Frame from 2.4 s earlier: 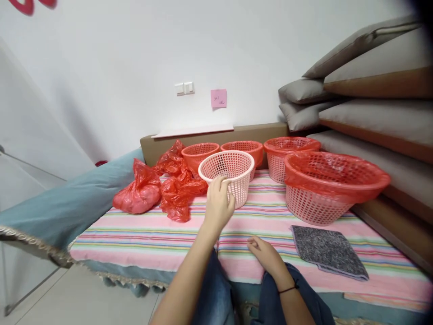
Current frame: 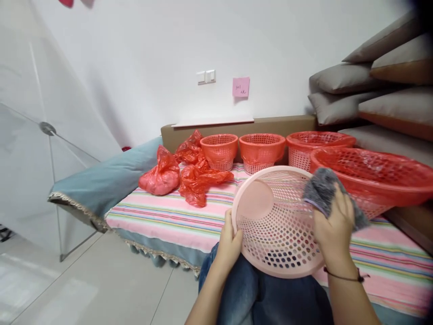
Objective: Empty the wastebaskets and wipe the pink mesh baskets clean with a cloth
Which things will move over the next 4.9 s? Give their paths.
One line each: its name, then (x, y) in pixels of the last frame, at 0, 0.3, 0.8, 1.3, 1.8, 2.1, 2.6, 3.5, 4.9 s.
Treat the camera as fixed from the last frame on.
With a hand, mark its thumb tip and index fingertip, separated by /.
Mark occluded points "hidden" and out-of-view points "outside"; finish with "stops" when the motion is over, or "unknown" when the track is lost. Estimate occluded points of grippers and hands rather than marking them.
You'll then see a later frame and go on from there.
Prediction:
unlined pink mesh basket: (279, 221) (285, 221) (281, 220) (275, 222) (264, 221) (266, 224) (263, 219) (276, 221) (264, 223)
grey cleaning cloth: (329, 195) (260, 181) (340, 194) (262, 176) (303, 182) (252, 182) (323, 198) (282, 171) (297, 184)
left hand: (242, 229)/(240, 208) (243, 227)/(240, 205) (243, 225)/(236, 204) (234, 218)/(229, 198) (224, 214)/(217, 196) (224, 212)/(221, 193) (229, 215)/(222, 198) (234, 220)/(227, 207) (229, 197)/(235, 179)
right hand: (314, 203)/(318, 186) (264, 200)/(243, 178) (335, 187)/(331, 181) (267, 192)/(247, 171) (294, 193)/(295, 171) (249, 197)/(234, 176) (314, 209)/(319, 190) (271, 179)/(263, 161) (285, 189)/(283, 171)

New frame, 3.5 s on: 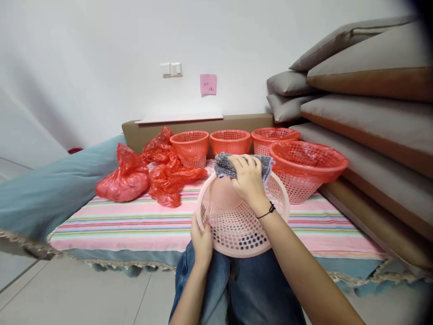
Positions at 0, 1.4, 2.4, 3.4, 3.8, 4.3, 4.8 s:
unlined pink mesh basket: (242, 211) (231, 215) (234, 215) (230, 212) (233, 214) (229, 215) (233, 210)
grey cleaning cloth: (244, 166) (256, 176) (231, 173) (257, 174) (246, 172) (272, 198) (281, 201)
left hand: (206, 217)/(199, 205) (199, 196)/(205, 177) (201, 193)/(206, 180) (196, 200)/(202, 182) (197, 198)/(204, 181) (196, 201)/(197, 193) (198, 205)/(197, 190)
right hand: (236, 173)/(228, 158) (248, 181)/(245, 166) (221, 179)/(214, 164) (251, 179)/(248, 164) (238, 176)/(234, 161) (268, 202)/(277, 191) (277, 199)/(280, 190)

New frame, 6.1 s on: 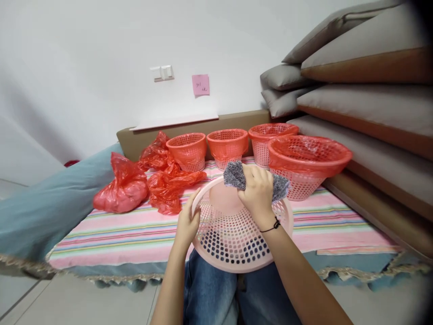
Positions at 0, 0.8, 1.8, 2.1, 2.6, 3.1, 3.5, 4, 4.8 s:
unlined pink mesh basket: (242, 223) (235, 220) (238, 223) (234, 224) (232, 223) (234, 222) (236, 221) (240, 215) (234, 221)
grey cleaning cloth: (254, 180) (271, 187) (255, 184) (262, 187) (280, 209) (282, 217) (258, 179) (255, 174) (266, 182)
left hand: (200, 209)/(201, 191) (208, 188)/(210, 173) (202, 195)/(207, 183) (201, 196)/(205, 184) (201, 193)/(204, 182) (201, 193)/(203, 181) (204, 190)/(212, 177) (199, 200)/(198, 187) (203, 195)/(205, 183)
right hand: (241, 182)/(240, 166) (264, 191)/(270, 176) (246, 186)/(245, 170) (256, 191)/(257, 175) (276, 211)/(279, 202) (277, 214)/(280, 207) (247, 181)/(245, 166) (244, 173)/(242, 160) (259, 183)/(259, 169)

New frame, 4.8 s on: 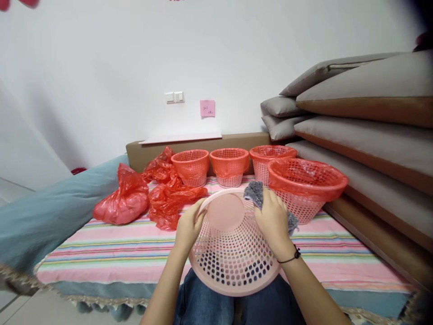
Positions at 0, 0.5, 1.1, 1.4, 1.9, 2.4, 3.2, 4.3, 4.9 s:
unlined pink mesh basket: (234, 241) (236, 245) (228, 232) (231, 231) (238, 235) (232, 235) (237, 237) (241, 238) (240, 244)
grey cleaning cloth: (267, 202) (242, 195) (266, 209) (269, 205) (254, 198) (270, 205) (258, 204) (276, 209) (257, 196)
left hand: (205, 211)/(207, 199) (201, 212)/(204, 201) (199, 216)/(200, 203) (206, 207)/(214, 193) (208, 206)/(217, 193) (207, 208)/(216, 193) (196, 222)/(195, 216) (203, 223)/(204, 215) (210, 209)/(214, 195)
right hand: (260, 203)/(260, 189) (228, 197)/(225, 183) (265, 211)/(267, 197) (265, 208)/(266, 193) (245, 201)/(239, 183) (264, 207)/(267, 192) (245, 200)/(244, 184) (265, 204)/(267, 189) (248, 200)/(242, 184)

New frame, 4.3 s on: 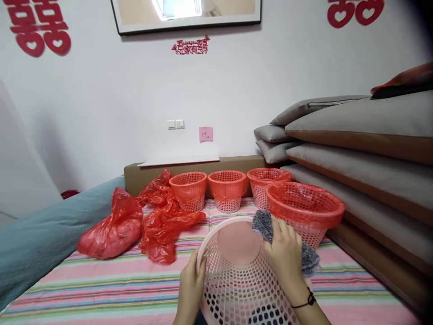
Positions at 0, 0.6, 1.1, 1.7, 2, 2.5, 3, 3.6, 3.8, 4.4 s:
unlined pink mesh basket: (246, 275) (246, 283) (247, 280) (248, 283) (248, 285) (241, 285) (247, 281) (255, 270) (245, 278) (242, 280)
grey cleaning cloth: (281, 239) (261, 225) (272, 231) (261, 226) (259, 228) (282, 249) (256, 225) (284, 228) (287, 246) (278, 239)
left hand: (205, 256)/(205, 246) (212, 240)/(216, 223) (203, 257)/(203, 238) (215, 238)/(224, 221) (205, 251)/(207, 235) (203, 248)/(203, 234) (214, 239)/(216, 224) (211, 255)/(211, 249) (208, 244)/(207, 234) (215, 237)/(215, 224)
right hand: (270, 234)/(270, 217) (251, 230)/(244, 211) (260, 232)/(259, 213) (249, 228)/(244, 210) (245, 229)/(242, 211) (278, 250)/(280, 233) (241, 228)/(236, 211) (271, 225)/(274, 209) (282, 243)/(285, 228) (264, 237)/(263, 211)

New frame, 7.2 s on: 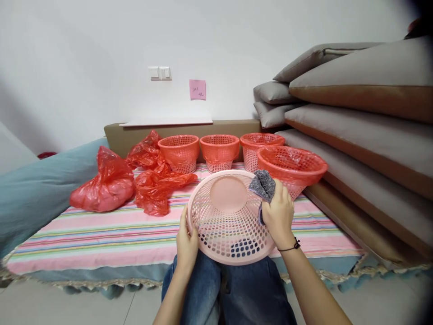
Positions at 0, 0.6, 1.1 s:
unlined pink mesh basket: (233, 221) (224, 226) (225, 225)
grey cleaning cloth: (265, 190) (236, 183) (231, 179)
right hand: (268, 198)/(272, 179) (235, 189)/(225, 170) (230, 182)/(221, 167)

